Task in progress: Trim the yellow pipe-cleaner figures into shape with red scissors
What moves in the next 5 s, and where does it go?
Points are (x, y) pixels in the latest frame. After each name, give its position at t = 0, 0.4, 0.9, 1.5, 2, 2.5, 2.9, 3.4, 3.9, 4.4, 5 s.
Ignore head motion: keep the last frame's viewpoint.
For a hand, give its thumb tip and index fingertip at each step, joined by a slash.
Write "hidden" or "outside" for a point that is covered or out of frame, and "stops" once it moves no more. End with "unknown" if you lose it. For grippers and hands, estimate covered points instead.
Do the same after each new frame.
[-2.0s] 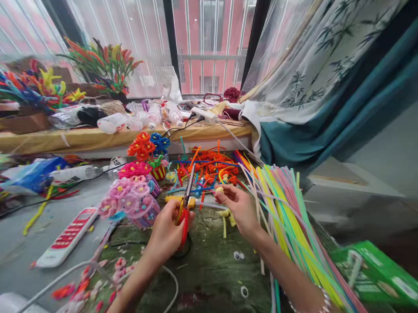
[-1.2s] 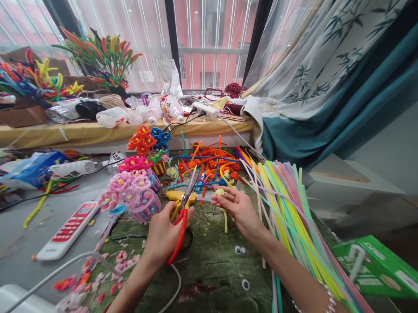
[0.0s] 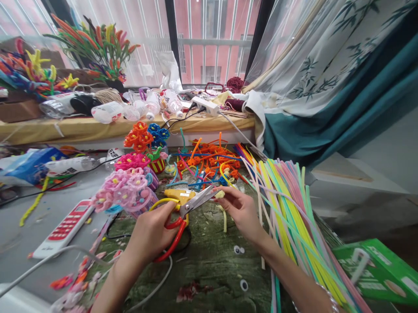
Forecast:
left hand: (178, 218)/(175, 221) (179, 220)/(178, 222) (178, 220)/(178, 223) (179, 221)/(177, 227) (179, 222)/(176, 227) (178, 222)/(175, 229) (179, 222)/(175, 228) (178, 225)/(174, 228) (183, 218)/(174, 228) (187, 220)/(179, 217) (189, 215)/(177, 214)
right hand: (217, 198)/(215, 192) (220, 197)/(221, 187) (225, 192)/(223, 185) (225, 193)/(221, 186) (226, 193)/(222, 186) (225, 194)/(222, 187) (224, 192)/(219, 185) (221, 192)/(216, 189) (223, 191)/(218, 188) (224, 191)/(220, 186) (223, 192)/(223, 190)

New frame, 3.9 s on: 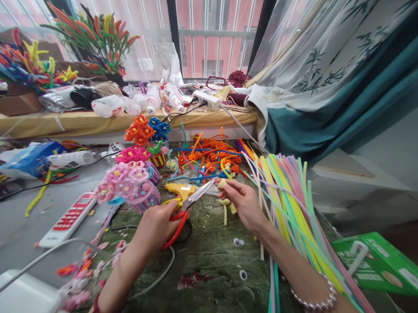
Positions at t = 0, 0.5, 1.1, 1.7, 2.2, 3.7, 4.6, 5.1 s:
red and yellow handled scissors: (185, 204) (187, 202) (188, 202) (193, 206) stops
left hand: (184, 211)/(175, 221) (188, 213)/(180, 210) (190, 208)/(178, 207) (185, 214)/(179, 214) (183, 217)/(178, 218) (190, 219)/(182, 221) (191, 215)/(183, 220) (191, 215)/(183, 223)
right hand: (224, 185)/(218, 182) (224, 185)/(221, 180) (224, 185)/(224, 184) (230, 183)/(230, 185) stops

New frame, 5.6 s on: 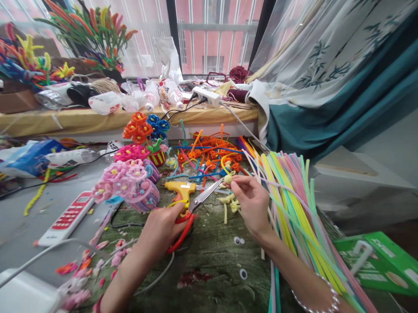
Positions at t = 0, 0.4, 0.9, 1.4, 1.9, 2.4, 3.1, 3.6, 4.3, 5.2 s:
red and yellow handled scissors: (193, 205) (183, 203) (185, 202) (191, 186) (187, 185) (187, 190) (177, 186) (180, 185) (179, 200) (179, 200)
small yellow pipe-cleaner figure: (228, 180) (215, 192) (207, 199) (215, 186) (213, 188) (214, 194) (215, 194) (218, 190) (225, 185) (224, 185)
left hand: (189, 214)/(181, 225) (197, 207)/(188, 213) (203, 209)/(192, 220) (206, 192)/(193, 214) (203, 191)/(195, 201) (201, 195)/(192, 211) (189, 183)/(188, 200) (190, 196)/(179, 195) (172, 208)/(170, 201) (167, 206)/(168, 202)
right hand: (231, 183)/(233, 182) (218, 191)/(220, 193) (208, 199)/(213, 202) (213, 193)/(217, 193) (216, 194)/(216, 197) (210, 200)/(208, 193) (209, 199)/(211, 200) (214, 192)/(215, 199) (226, 181)/(222, 196) (225, 184)/(222, 198)

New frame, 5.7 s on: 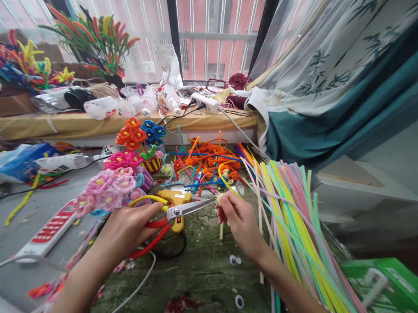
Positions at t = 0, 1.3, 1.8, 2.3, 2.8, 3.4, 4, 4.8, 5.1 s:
small yellow pipe-cleaner figure: (219, 198) (223, 193) (225, 192) (223, 194) (222, 195) (222, 195) (222, 195) (228, 189) (227, 191)
left hand: (153, 221)/(160, 214) (169, 214)/(161, 202) (163, 219)/(162, 209) (164, 220)/(162, 214) (163, 220)/(163, 217) (162, 220)/(163, 216) (161, 220)/(163, 215) (168, 216)/(162, 212) (172, 220)/(163, 212)
right hand: (221, 197)/(217, 213) (224, 195)/(220, 203) (226, 194)/(221, 198) (222, 197)/(218, 194) (222, 199)/(218, 193) (221, 199)/(219, 193) (221, 199)/(220, 193) (227, 194)/(224, 189) (226, 196)/(223, 189)

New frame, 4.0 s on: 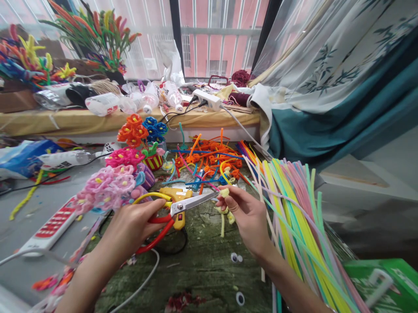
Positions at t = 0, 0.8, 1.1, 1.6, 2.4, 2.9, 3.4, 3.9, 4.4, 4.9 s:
small yellow pipe-cleaner figure: (224, 193) (230, 187) stops
left hand: (162, 217)/(164, 212) (169, 213)/(163, 209) (173, 217)/(164, 209) (166, 217)/(164, 214) (165, 217)/(165, 217) (166, 217)/(164, 216) (163, 214)/(161, 216) (168, 206)/(162, 202) (172, 216)/(168, 205) (166, 216)/(169, 207)
right hand: (223, 197)/(221, 191) (229, 192)/(226, 187) (228, 194)/(225, 186) (227, 196)/(225, 186) (227, 196)/(226, 184) (226, 196)/(226, 184) (227, 195)/(226, 183) (227, 188)/(224, 193) (230, 187)/(225, 195) (230, 187)/(224, 197)

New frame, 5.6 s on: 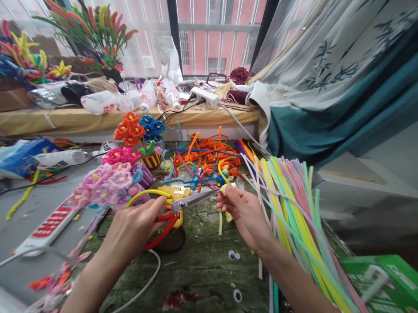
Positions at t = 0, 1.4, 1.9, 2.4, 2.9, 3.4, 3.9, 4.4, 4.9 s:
red and yellow handled scissors: (177, 205) (174, 200) (171, 195) (175, 208) (195, 237) (199, 234) stops
small yellow pipe-cleaner figure: (225, 189) (227, 189) (223, 187) (228, 192) (224, 198) (247, 180) (234, 180) (231, 167) hidden
left hand: (160, 214)/(163, 210) (165, 209)/(159, 200) (168, 202)/(160, 198) (171, 217)/(162, 228) (184, 252)/(181, 247) (192, 238)/(188, 249) (190, 223)/(186, 240) (191, 230)/(188, 247) (194, 234)/(192, 248)
right hand: (225, 186)/(220, 194) (228, 183)/(220, 194) (223, 186)/(219, 188) (221, 195)/(225, 183) (217, 205)/(220, 188) (238, 183)/(235, 186) (233, 185)/(235, 192) (229, 172)/(230, 175) (228, 192)/(231, 202)

